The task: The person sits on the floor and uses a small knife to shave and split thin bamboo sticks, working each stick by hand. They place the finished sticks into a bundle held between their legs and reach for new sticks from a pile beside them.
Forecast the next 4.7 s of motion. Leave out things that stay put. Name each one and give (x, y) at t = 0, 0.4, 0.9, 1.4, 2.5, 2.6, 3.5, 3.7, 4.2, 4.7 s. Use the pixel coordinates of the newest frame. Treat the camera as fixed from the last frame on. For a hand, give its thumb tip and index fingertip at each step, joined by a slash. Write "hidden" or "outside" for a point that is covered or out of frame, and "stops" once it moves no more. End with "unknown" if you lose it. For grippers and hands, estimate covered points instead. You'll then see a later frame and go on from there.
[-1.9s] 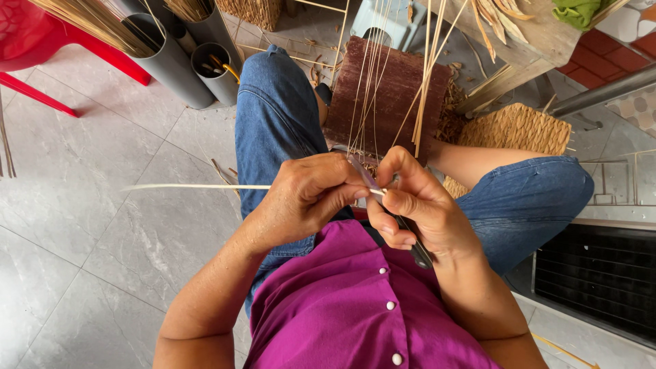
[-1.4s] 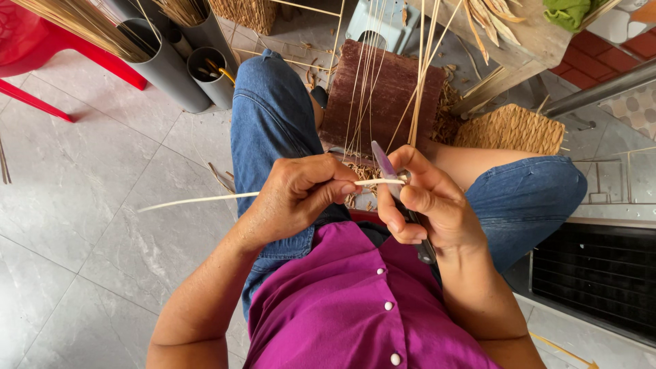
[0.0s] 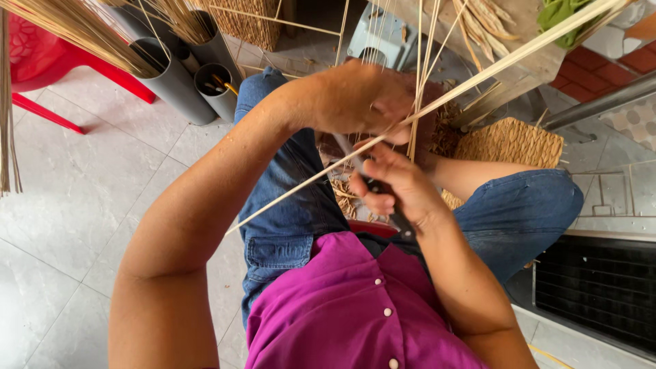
small black-handled knife: (373, 184) (369, 195) (376, 186) (364, 208) (398, 193) (407, 184) (404, 181) (403, 181) (399, 180) (422, 154)
thin bamboo stick: (410, 120) (423, 107) (413, 121) (438, 101) (411, 86) (407, 94) (407, 104) (409, 105) (411, 106) (419, 129)
left hand: (401, 130)/(406, 112) (428, 110)/(425, 118) (406, 134)/(404, 126) (466, 79)/(468, 85) (411, 89)/(412, 94) (403, 109)/(406, 109) (396, 132)/(392, 133) (398, 131)/(394, 131) (392, 138)/(390, 142) (402, 162)/(405, 155)
right hand: (370, 163)/(355, 154) (361, 173)/(346, 162) (371, 168)/(358, 159) (354, 187)/(339, 182) (393, 168)/(379, 168) (404, 160)/(391, 159) (397, 152)/(395, 156) (398, 150)/(395, 153) (397, 146)/(395, 150) (414, 134)/(410, 136)

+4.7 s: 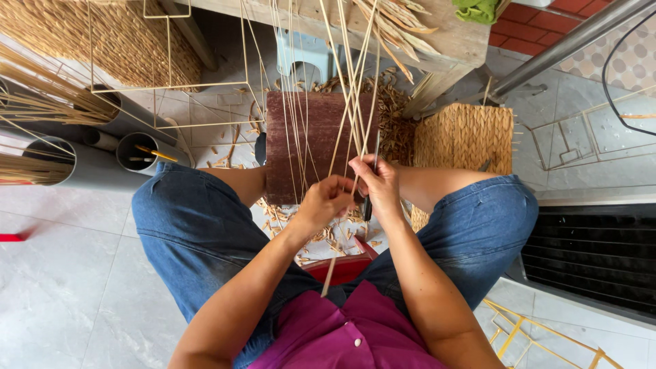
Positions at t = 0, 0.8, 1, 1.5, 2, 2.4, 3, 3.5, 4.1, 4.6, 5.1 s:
small black-handled knife: (372, 179) (344, 213) (367, 200) (451, 201) (305, 284) (353, 306) (357, 354) (357, 354) (354, 354) (350, 351) (347, 336)
thin bamboo stick: (361, 156) (261, 253) (252, 259) (388, 195) (272, 303) (244, 320) outside outside outside stops
left hand: (352, 198)/(354, 186) (116, 286)/(108, 256) (104, 298)/(97, 261) (59, 348)/(48, 321) (319, 276)/(323, 247) (298, 286)/(302, 264) (320, 307)/(329, 289) (322, 306)/(329, 290) (321, 304)/(328, 291) (319, 299)/(326, 289) (320, 294)/(321, 289)
right hand: (358, 161)/(355, 164) (327, 206)/(317, 208) (353, 185)/(340, 190) (466, 154)/(462, 154) (276, 295)/(284, 294) (363, 296)/(334, 254) (373, 333)/(345, 279) (371, 333)/(344, 283) (368, 333)/(344, 286) (361, 329)/(338, 285) (355, 310)/(337, 272)

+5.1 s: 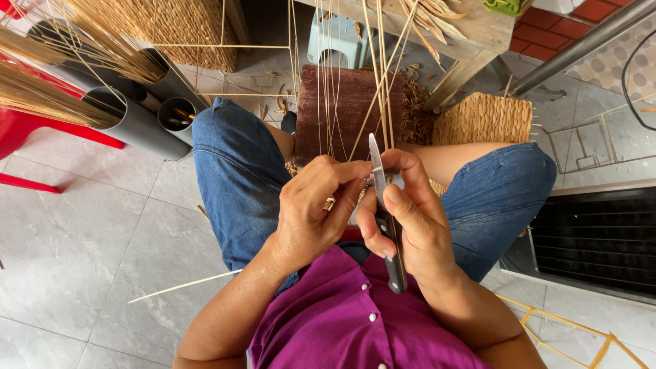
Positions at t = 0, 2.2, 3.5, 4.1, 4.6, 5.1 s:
small black-handled knife: (385, 213) (357, 197) (365, 200) (382, 183) (392, 173) (390, 185)
thin bamboo stick: (271, 254) (357, 126) (328, 72) (331, 80) hidden hidden
thin bamboo strip: hidden hidden (396, 73) (396, 73) (410, 64) (254, 94)
left hand: (363, 182)/(368, 164) (394, 23)/(381, 12) (332, 63)/(331, 62) (371, 121)/(364, 125) (381, 142)/(375, 143) (354, 150)/(354, 148)
right hand: (396, 186)/(380, 160) (346, 177)/(338, 172) (359, 177)/(355, 176) (391, 153)/(382, 151) (404, 148)/(392, 146) (377, 169)/(371, 167)

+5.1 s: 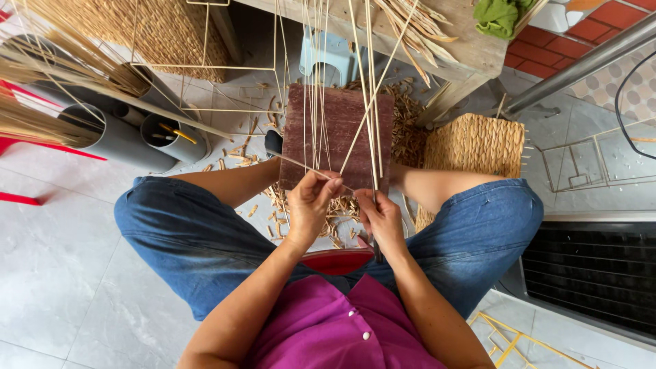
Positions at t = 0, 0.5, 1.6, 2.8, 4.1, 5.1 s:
small black-handled knife: (375, 215) (384, 217) (391, 265) (376, 290) stops
thin bamboo strip: (220, 133) (164, 210) (147, 305) (126, 340) (134, 333) (127, 339)
left hand: (336, 181)/(337, 179) (332, 229)/(339, 212) (352, 238)/(370, 224) (358, 247)/(362, 237) stops
right hand: (361, 199)/(356, 195) (367, 208)/(364, 204) (400, 260)/(385, 209) (393, 278)/(377, 227) (392, 275)/(379, 227) (388, 277)/(377, 232)

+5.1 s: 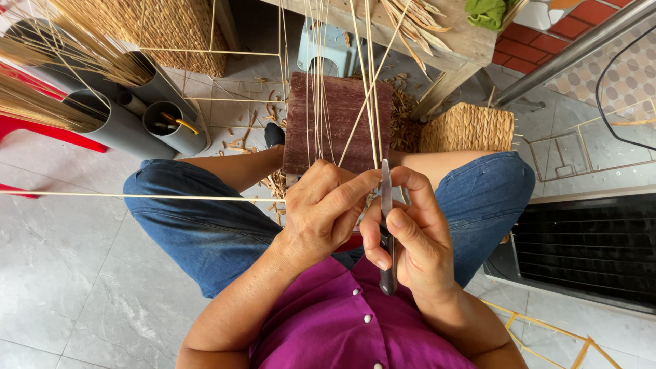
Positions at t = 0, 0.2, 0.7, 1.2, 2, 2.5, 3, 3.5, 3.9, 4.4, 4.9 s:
small black-handled knife: (386, 225) (387, 225) (394, 223) (369, 220) (349, 164) (362, 226) (355, 189) (359, 180) (330, 200) (332, 204) (336, 210)
thin bamboo strip: (195, 197) (194, 197) (213, 184) (199, 184) (322, 157) (368, 145) (463, 101) (411, 71) (347, 80) (312, 109) (310, 76)
left hand: (367, 192)/(377, 173) (367, 192)/(374, 176) (360, 190)/(364, 179) (359, 194)/(360, 153) (453, 216)/(479, 158) (396, 151)/(418, 125) (379, 142)/(383, 91) (371, 102)/(370, 109) (351, 68)/(350, 60) (332, 125)/(333, 130) (308, 43)/(316, 39)
right hand: (400, 212)/(389, 175) (400, 211)/(389, 176) (408, 207)/(395, 168) (381, 187)/(364, 163) (369, 165)/(354, 136) (360, 170)/(351, 139) (350, 151)/(343, 156) (352, 142)/(341, 141) (319, 177)/(311, 178) (319, 181)/(311, 183) (329, 191)/(323, 194)

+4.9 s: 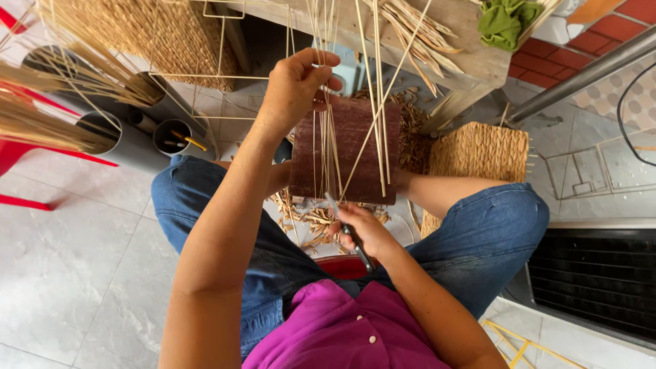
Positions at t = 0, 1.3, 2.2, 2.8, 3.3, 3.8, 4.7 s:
small black-handled knife: (350, 233) (374, 209) (368, 225) (353, 243) (365, 217) (379, 242) (363, 286)
thin bamboo stick: (382, 103) (386, 99) (370, 110) (213, 149) outside (250, 273) (253, 315)
left hand: (324, 71)/(333, 66) (366, 160)/(358, 155) (368, 141)/(365, 134) outside (136, 124)/(157, 107) (295, 251)/(302, 237) (327, 258)/(336, 230)
right hand: (342, 213)/(336, 215) (379, 188)/(372, 186) (356, 207)/(350, 211) (340, 235)/(337, 237) (362, 211)/(345, 206) (378, 233)/(358, 204) (374, 265)/(353, 225)

